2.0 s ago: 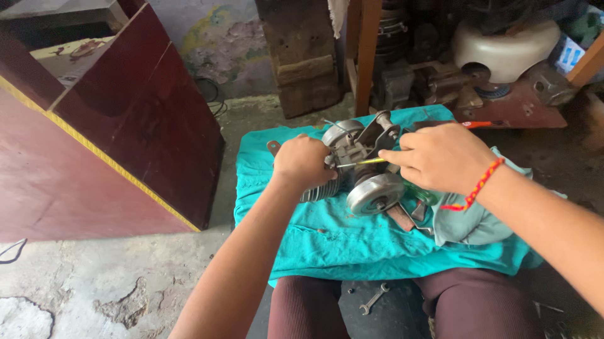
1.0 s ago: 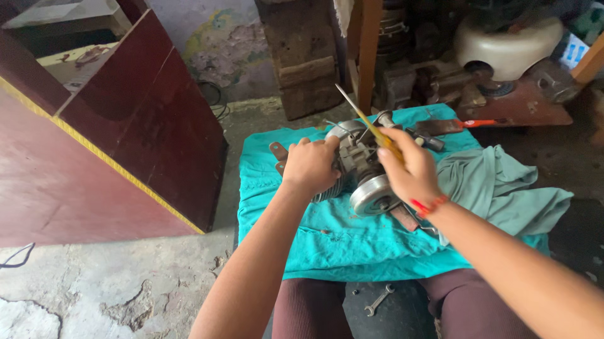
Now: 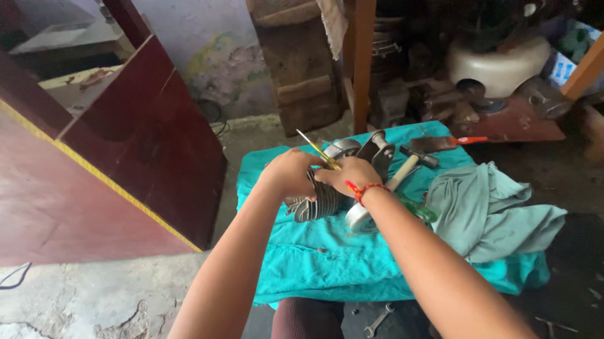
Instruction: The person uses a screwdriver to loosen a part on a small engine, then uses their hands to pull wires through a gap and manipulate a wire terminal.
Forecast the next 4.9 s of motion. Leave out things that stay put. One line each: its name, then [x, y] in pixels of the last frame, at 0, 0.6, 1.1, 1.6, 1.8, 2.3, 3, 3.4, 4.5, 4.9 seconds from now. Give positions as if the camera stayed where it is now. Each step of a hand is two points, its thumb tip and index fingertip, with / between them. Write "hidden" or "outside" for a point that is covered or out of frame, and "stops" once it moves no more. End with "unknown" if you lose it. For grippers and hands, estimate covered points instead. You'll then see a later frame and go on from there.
yellow-handled screwdriver: [324, 156] [312, 155] [314, 155] [313, 154] [313, 155] [310, 156] [338, 149] [419, 184] [415, 196] [415, 196]
orange-handled paintbrush: [452, 142] [452, 142] [452, 142] [452, 142] [452, 142] [452, 142] [452, 142] [452, 142] [444, 116] [352, 157]
left hand: [309, 201]/[326, 163] [305, 199]/[315, 168] [305, 200]/[315, 166] [305, 200]/[317, 165] [305, 200]/[316, 167] [306, 199]/[316, 169] [306, 200]/[325, 166] [303, 200]/[327, 166] [303, 200]/[324, 169] [319, 176]/[327, 142]
right hand: [316, 176]/[330, 171] [313, 170]/[328, 174] [315, 170]/[326, 172] [312, 169]/[327, 174] [310, 174]/[326, 175] [314, 172]/[327, 172] [332, 158]/[333, 162] [414, 187]/[424, 184] [466, 129]/[468, 122] [395, 158]/[398, 143]

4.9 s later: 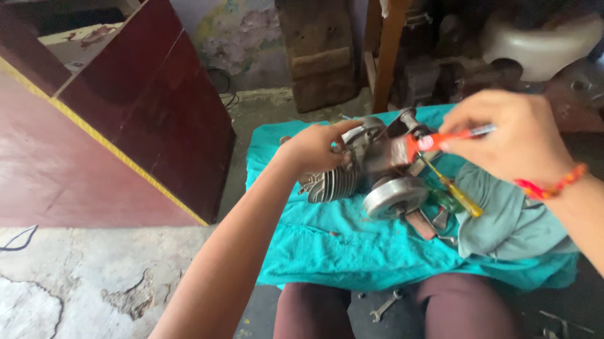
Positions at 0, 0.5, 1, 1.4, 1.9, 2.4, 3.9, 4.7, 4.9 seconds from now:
orange-handled paintbrush: [418, 145] [403, 136] [373, 146] [386, 127] [402, 128] [368, 137] [366, 119] [401, 123] [390, 168]
left hand: [348, 159]/[360, 122] [326, 152]/[341, 146] [325, 146]/[344, 134] [326, 148]/[345, 138] [323, 146]/[350, 132] [324, 147]/[347, 127] [330, 135]/[347, 114] [326, 134]/[344, 119] [327, 137]/[345, 133]
right hand: [444, 147]/[451, 129] [369, 138]/[374, 127] [346, 140]/[351, 137] [358, 133]/[359, 129] [370, 135]/[370, 129] [342, 138]/[346, 132] [340, 122]/[346, 118] [375, 128]/[378, 128] [368, 142]/[368, 135]

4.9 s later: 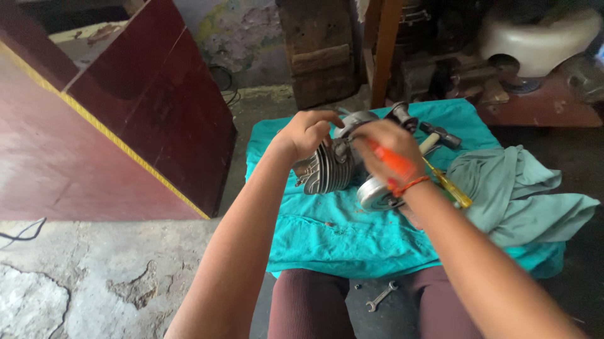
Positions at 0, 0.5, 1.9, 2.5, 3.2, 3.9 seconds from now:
orange-handled paintbrush: [380, 153] [365, 161] [393, 153] [507, 112] [441, 144] [441, 144]
small metal engine: [351, 158] [353, 161] [359, 158] [367, 158] [366, 156] [359, 157]
left hand: [325, 129]/[341, 125] [333, 134]/[341, 132] [339, 150]/[340, 139] stops
right hand: [361, 131]/[361, 125] [351, 153]/[350, 132] [372, 148]/[367, 129] [487, 137]/[510, 125] [427, 199]/[431, 185] [411, 216]/[420, 206]

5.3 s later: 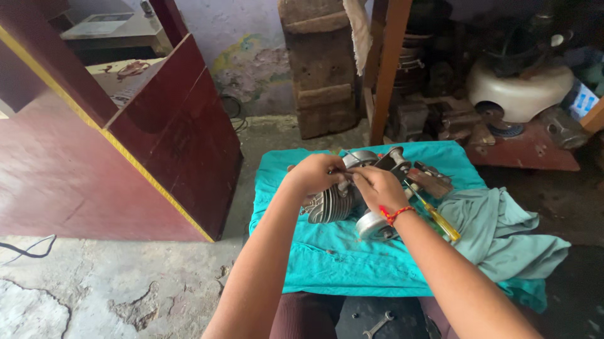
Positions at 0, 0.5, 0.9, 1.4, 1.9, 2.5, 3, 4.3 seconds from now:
right hand: [353, 178]/[350, 171] [353, 173]/[349, 171] [354, 178]/[349, 168] [356, 181]/[350, 168] [356, 180]/[353, 171] [352, 183]/[352, 179] [341, 187]/[346, 174] [342, 184]/[353, 182]

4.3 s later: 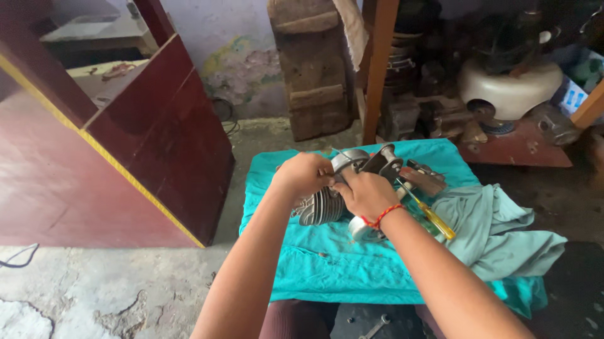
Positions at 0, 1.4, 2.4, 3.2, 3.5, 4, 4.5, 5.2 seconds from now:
left hand: [331, 184]/[331, 174] [334, 191]/[329, 177] [330, 193]/[329, 180] [325, 173]/[330, 157] [325, 178]/[327, 174] [326, 179]/[330, 168] [327, 180]/[333, 161] [332, 181]/[331, 179]
right hand: [335, 185]/[347, 182] [340, 186]/[339, 176] [341, 185]/[338, 174] [342, 175]/[333, 164] [339, 181]/[334, 179] [336, 174]/[344, 176] [336, 176]/[336, 172] [349, 171]/[343, 160]

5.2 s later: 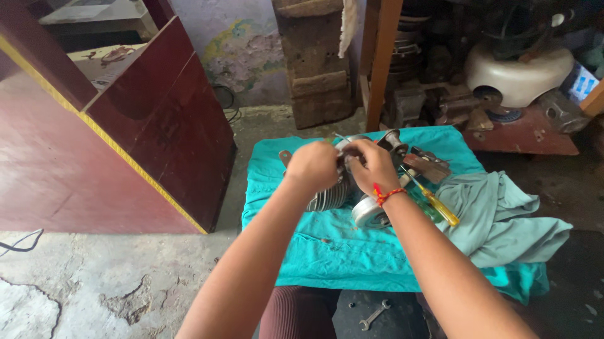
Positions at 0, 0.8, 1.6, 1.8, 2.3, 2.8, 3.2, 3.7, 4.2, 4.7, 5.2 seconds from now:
folded brown sandpaper piece: [345, 160] [350, 160] [353, 173] [353, 176] [354, 183] [352, 185] [353, 187] stops
left hand: [333, 167]/[332, 165] [361, 202]/[329, 155] [373, 211]/[332, 154] [371, 203]/[332, 149] [364, 212]/[329, 154] [360, 214]/[330, 153] [355, 216]/[331, 158] [354, 217]/[335, 159] [349, 210]/[333, 158] [349, 221]/[335, 164] [341, 179]/[336, 166]
right hand: [351, 157]/[345, 146] [357, 158]/[347, 152] [351, 167]/[342, 156] [351, 169]/[339, 154] [343, 173]/[336, 157] [346, 176]/[336, 157] [354, 177]/[342, 151] [355, 175]/[342, 150] [355, 177]/[341, 152] [355, 174]/[341, 149] [358, 177]/[336, 149]

